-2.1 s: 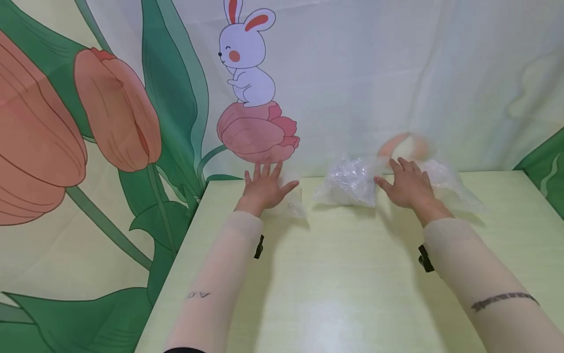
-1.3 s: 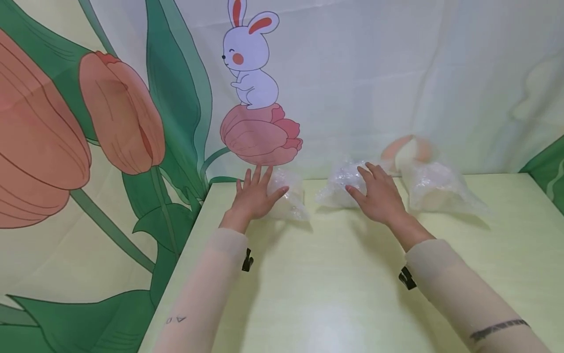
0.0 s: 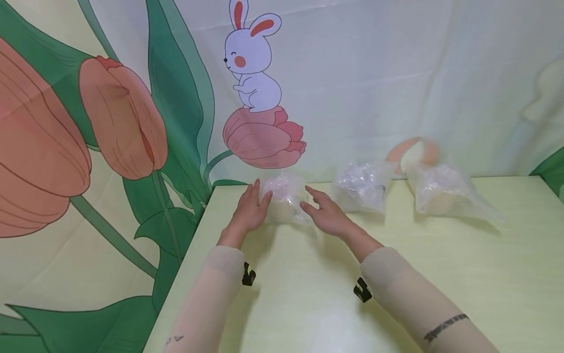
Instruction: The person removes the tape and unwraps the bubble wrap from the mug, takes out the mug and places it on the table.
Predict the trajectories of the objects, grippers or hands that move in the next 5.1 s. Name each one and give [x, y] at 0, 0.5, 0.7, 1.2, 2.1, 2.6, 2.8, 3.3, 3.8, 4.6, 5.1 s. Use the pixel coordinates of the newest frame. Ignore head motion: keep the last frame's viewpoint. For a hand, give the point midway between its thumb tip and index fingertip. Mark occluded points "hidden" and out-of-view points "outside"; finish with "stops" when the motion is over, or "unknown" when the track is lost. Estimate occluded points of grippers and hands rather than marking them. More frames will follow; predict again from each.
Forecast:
bubble-wrapped mug: [285, 199] [283, 198] [284, 198] [283, 198] [284, 200] [283, 202] [284, 201] [286, 203] [290, 209] [308, 223] [323, 232]
left hand: [260, 184] [260, 186] [260, 187] [261, 188] [262, 191] [261, 194] [261, 195] [263, 198] [268, 203] [284, 217] [298, 224]
right hand: [295, 192] [289, 198] [289, 199] [288, 201] [287, 203] [288, 205] [289, 205] [293, 208] [299, 214] [316, 229] [330, 239]

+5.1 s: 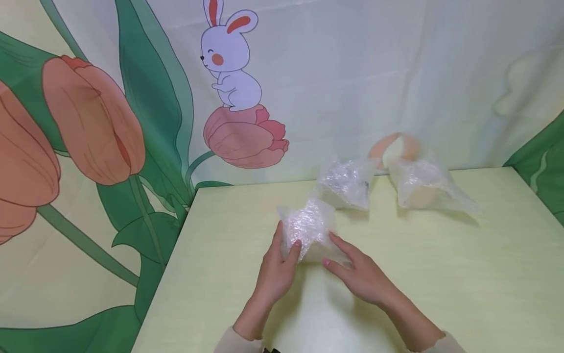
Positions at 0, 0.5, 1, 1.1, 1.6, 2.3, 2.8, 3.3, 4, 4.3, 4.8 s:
bubble-wrapped mug: [308, 230] [325, 237] [341, 240] [342, 240] [347, 245] [349, 246] [353, 246] [353, 246] [353, 246] [353, 246] [357, 245]
left hand: [283, 224] [298, 229] [310, 232] [312, 233] unknown
right hand: [315, 237] [330, 244] [344, 247] [346, 247] [351, 252] [354, 253] [356, 252] [351, 243] [351, 236] stops

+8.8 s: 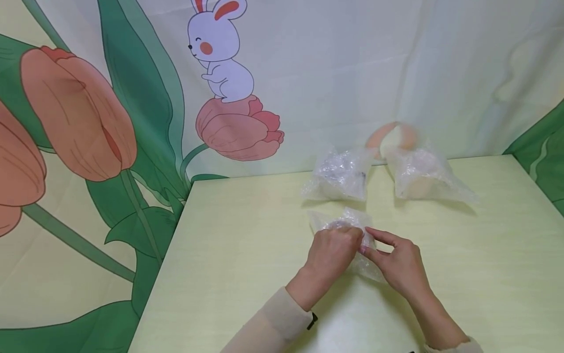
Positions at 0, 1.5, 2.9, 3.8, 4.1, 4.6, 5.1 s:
bubble-wrapped mug: [353, 241] [349, 245] [342, 245] stops
left hand: [339, 233] [335, 221] [312, 216] [281, 218] [284, 215] [313, 226] [311, 231]

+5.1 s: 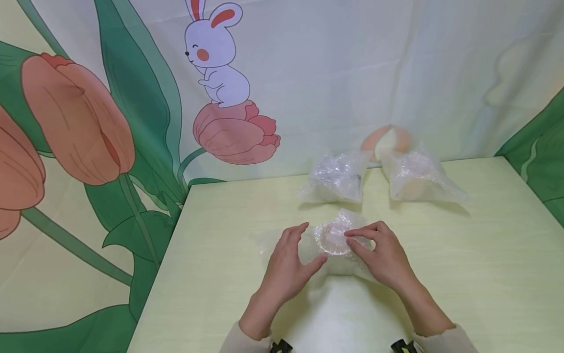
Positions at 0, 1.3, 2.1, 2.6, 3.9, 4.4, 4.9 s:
left hand: [307, 232] [304, 245] [290, 254] [291, 254] [323, 229] stops

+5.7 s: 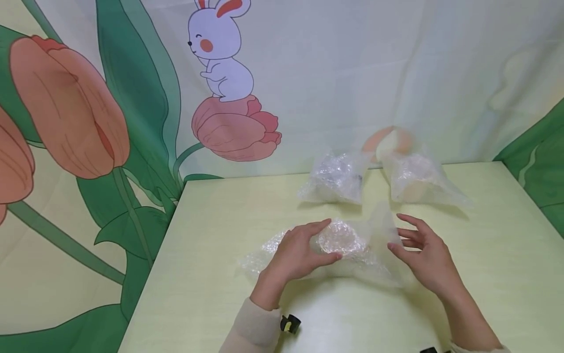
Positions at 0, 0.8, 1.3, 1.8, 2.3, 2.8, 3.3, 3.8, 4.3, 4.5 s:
right hand: [373, 222] [393, 216] [384, 221] [358, 235] [358, 235] [363, 236] [372, 236] [380, 230] stops

